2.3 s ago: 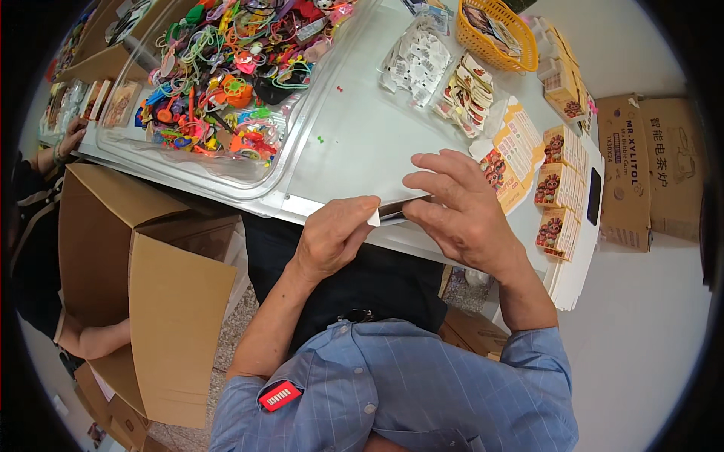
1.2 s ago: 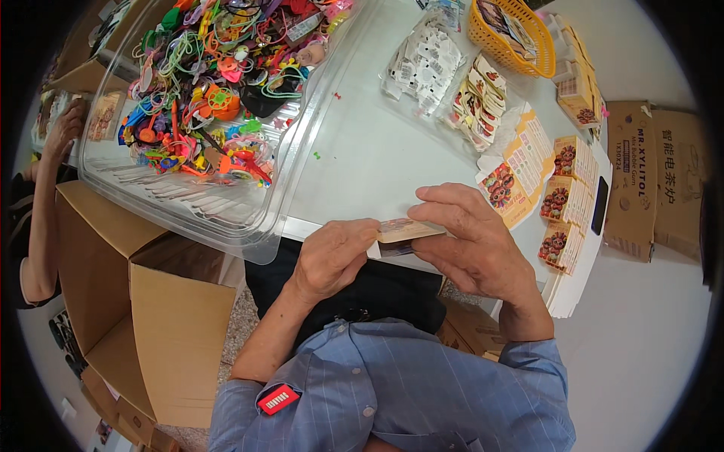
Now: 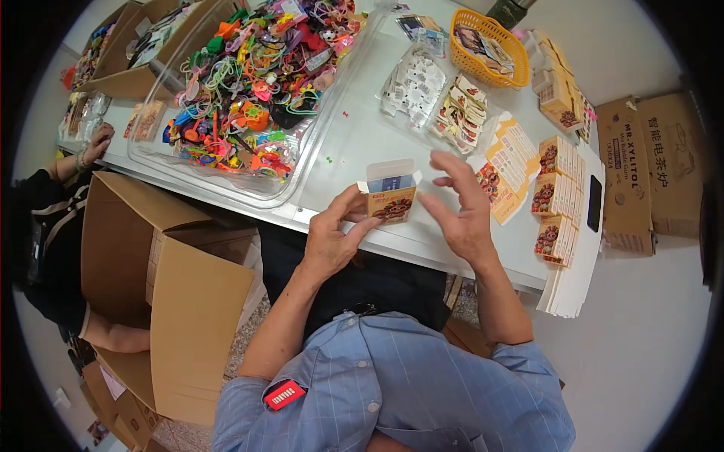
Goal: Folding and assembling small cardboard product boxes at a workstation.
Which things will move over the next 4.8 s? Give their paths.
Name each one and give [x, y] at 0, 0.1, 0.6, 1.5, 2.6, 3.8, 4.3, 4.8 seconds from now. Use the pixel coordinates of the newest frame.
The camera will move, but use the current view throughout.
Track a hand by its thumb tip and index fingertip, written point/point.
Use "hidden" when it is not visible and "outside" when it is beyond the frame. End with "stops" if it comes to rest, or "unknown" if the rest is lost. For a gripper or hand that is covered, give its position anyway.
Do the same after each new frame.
small yellow printed product box: [390, 200] [390, 196] [390, 192] [382, 188] [391, 193] [394, 193] [397, 196] [394, 206]
left hand: [376, 223]/[361, 181] [377, 220]/[368, 183] [376, 212]/[373, 186] [374, 210]/[369, 182] [380, 214]/[373, 186] [380, 213]/[377, 185] [379, 218]/[378, 195] [366, 218]/[377, 198]
right hand: [417, 204]/[428, 161] [428, 193]/[436, 157] [389, 171]/[392, 151] [441, 100]/[443, 89] [453, 77]/[446, 83] [418, 179]/[413, 168] [423, 204]/[417, 196] [423, 217]/[422, 209]

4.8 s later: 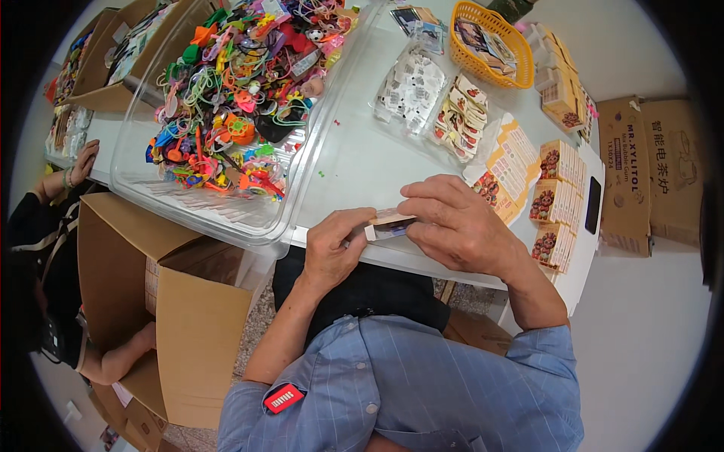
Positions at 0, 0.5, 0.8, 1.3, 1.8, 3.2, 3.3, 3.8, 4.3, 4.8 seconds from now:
small yellow printed product box: [390, 224] [392, 224] [396, 225] [395, 223] [399, 218] [417, 213] [417, 211] [400, 201] stops
black plastic toy: [273, 127] [273, 127] [273, 127] [273, 127] [273, 127] [343, 73] [391, 96] [408, 210] [403, 209] [410, 202]
left hand: [361, 231]/[372, 212] [357, 235]/[371, 209] [358, 235]/[370, 212] [360, 233]/[370, 212] [361, 233]/[371, 208] [386, 228]/[386, 210] [386, 227]/[384, 208] [380, 223]/[375, 202] stops
right hand: [420, 238]/[419, 233] [415, 241]/[409, 232] [421, 246]/[418, 233] [441, 228]/[439, 213] [425, 236]/[433, 191] [355, 55]/[350, 59] [401, 84]/[396, 77] [423, 216]/[416, 201] [411, 234]/[409, 210] [427, 222]/[426, 201]

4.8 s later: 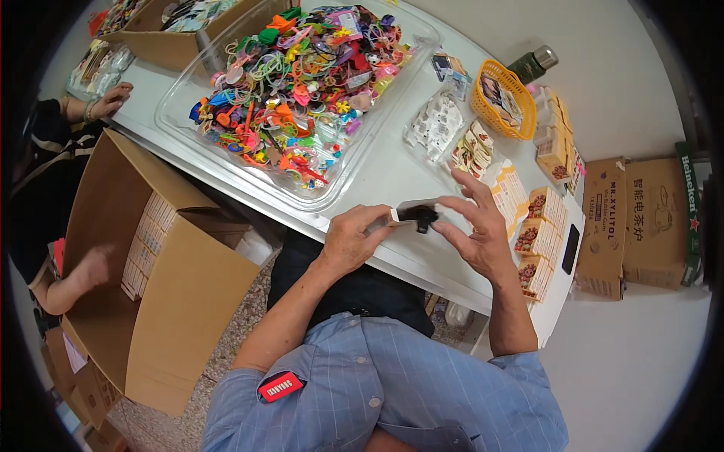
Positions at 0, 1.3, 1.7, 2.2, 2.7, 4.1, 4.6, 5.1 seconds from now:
small yellow printed product box: [413, 212] [404, 215] [401, 206] [414, 206] [413, 210] [419, 216] [421, 219] [428, 215]
pale green loop toy: hidden hidden [359, 89] [423, 200] [415, 211] [407, 216] [410, 221] hidden
left hand: [385, 230]/[389, 208] [397, 231]/[398, 215] [396, 230]/[398, 213] [389, 227]/[390, 206] [390, 228]/[391, 207] [385, 226]/[390, 206] [399, 213]/[404, 203] [395, 217]/[399, 197]
right hand: [436, 228]/[439, 210] [332, 126]/[327, 111] [377, 101]/[382, 96] [449, 196]/[449, 190] [451, 208]/[453, 191] [427, 213]/[416, 199] [422, 213]/[413, 198] [422, 220]/[418, 206]

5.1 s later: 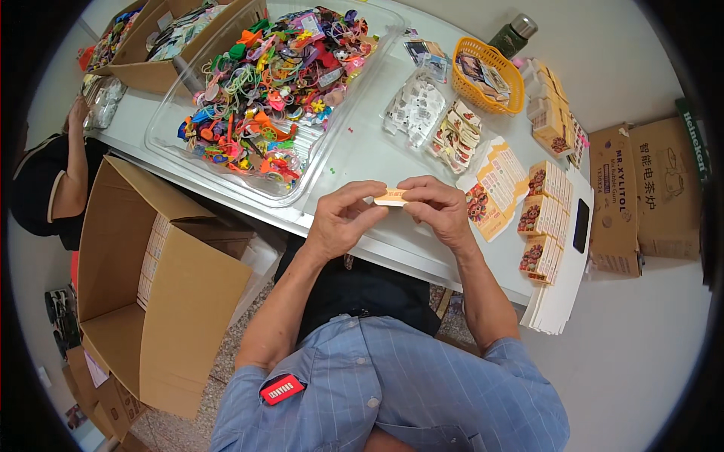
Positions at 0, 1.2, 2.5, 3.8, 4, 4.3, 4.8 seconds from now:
small yellow printed product box: [391, 198] [392, 196] [531, 245] [529, 252] stops
small yellow printed product box: [483, 206] [483, 206] [483, 206] [400, 250] [380, 259] [390, 244] [392, 195]
left hand: [379, 208]/[381, 187] [375, 208]/[384, 194] [388, 217]/[389, 202] [422, 277]/[425, 216] [401, 270]/[402, 235] [384, 251]/[360, 211] [380, 203]/[371, 180]
right hand: [409, 209]/[403, 194] [402, 210]/[399, 196] [516, 265]/[524, 254] [425, 249]/[423, 234] [395, 272]/[390, 257] [403, 255]/[392, 240] [402, 202]/[416, 169]

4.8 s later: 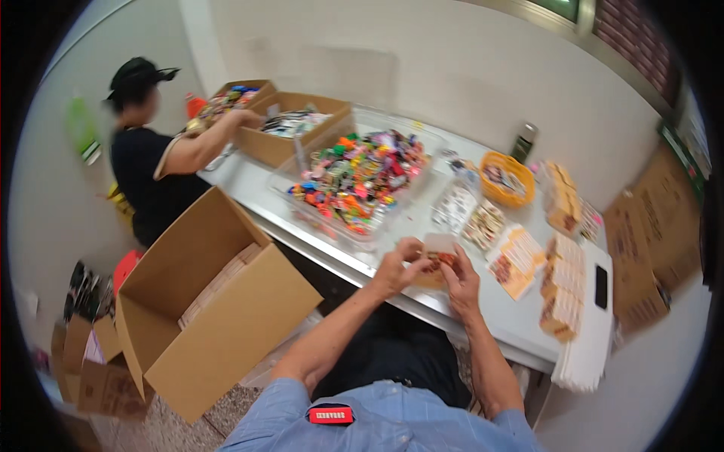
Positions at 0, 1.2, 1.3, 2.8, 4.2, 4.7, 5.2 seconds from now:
small yellow printed product box: [436, 262] [431, 275] [432, 272] [421, 269] [435, 262] stops
dark picture card: hidden hidden hidden [455, 162] [477, 137] [439, 233] [434, 255]
left hand: [427, 263]/[421, 245] [427, 264]/[432, 258] [427, 262]/[431, 257] [416, 261]/[414, 249] [421, 281]/[420, 258] [417, 278]/[419, 248] [418, 277]/[420, 246]
right hand: [443, 267]/[453, 242] [447, 271]/[445, 262] [446, 269]/[444, 260] [430, 301]/[428, 294] [485, 143]/[485, 141] [460, 238]/[455, 227] [459, 237]/[456, 225]

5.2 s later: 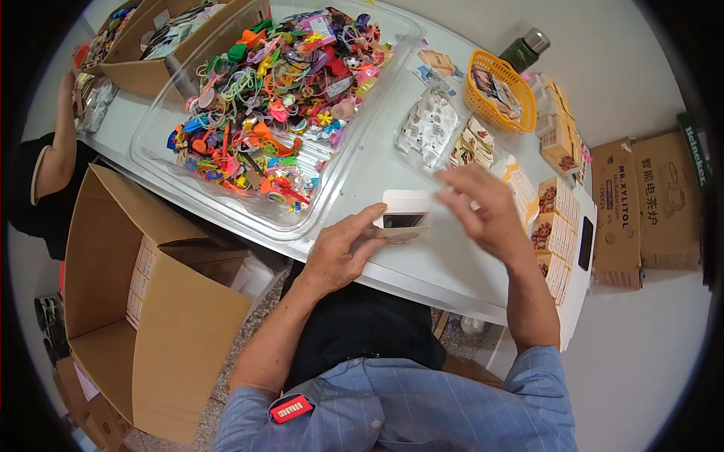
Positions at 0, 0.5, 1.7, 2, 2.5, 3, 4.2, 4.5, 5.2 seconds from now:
small white sachet: hidden hidden hidden hidden [441, 127] [456, 140] [426, 187] hidden hidden
right hand: [444, 195]/[440, 176] [478, 154]/[482, 143] [437, 198]/[432, 190] [451, 131]/[451, 113] [442, 136]/[446, 128] [450, 150]/[455, 147] [435, 198]/[426, 190] [460, 131]/[462, 118] [289, 146]/[298, 137]

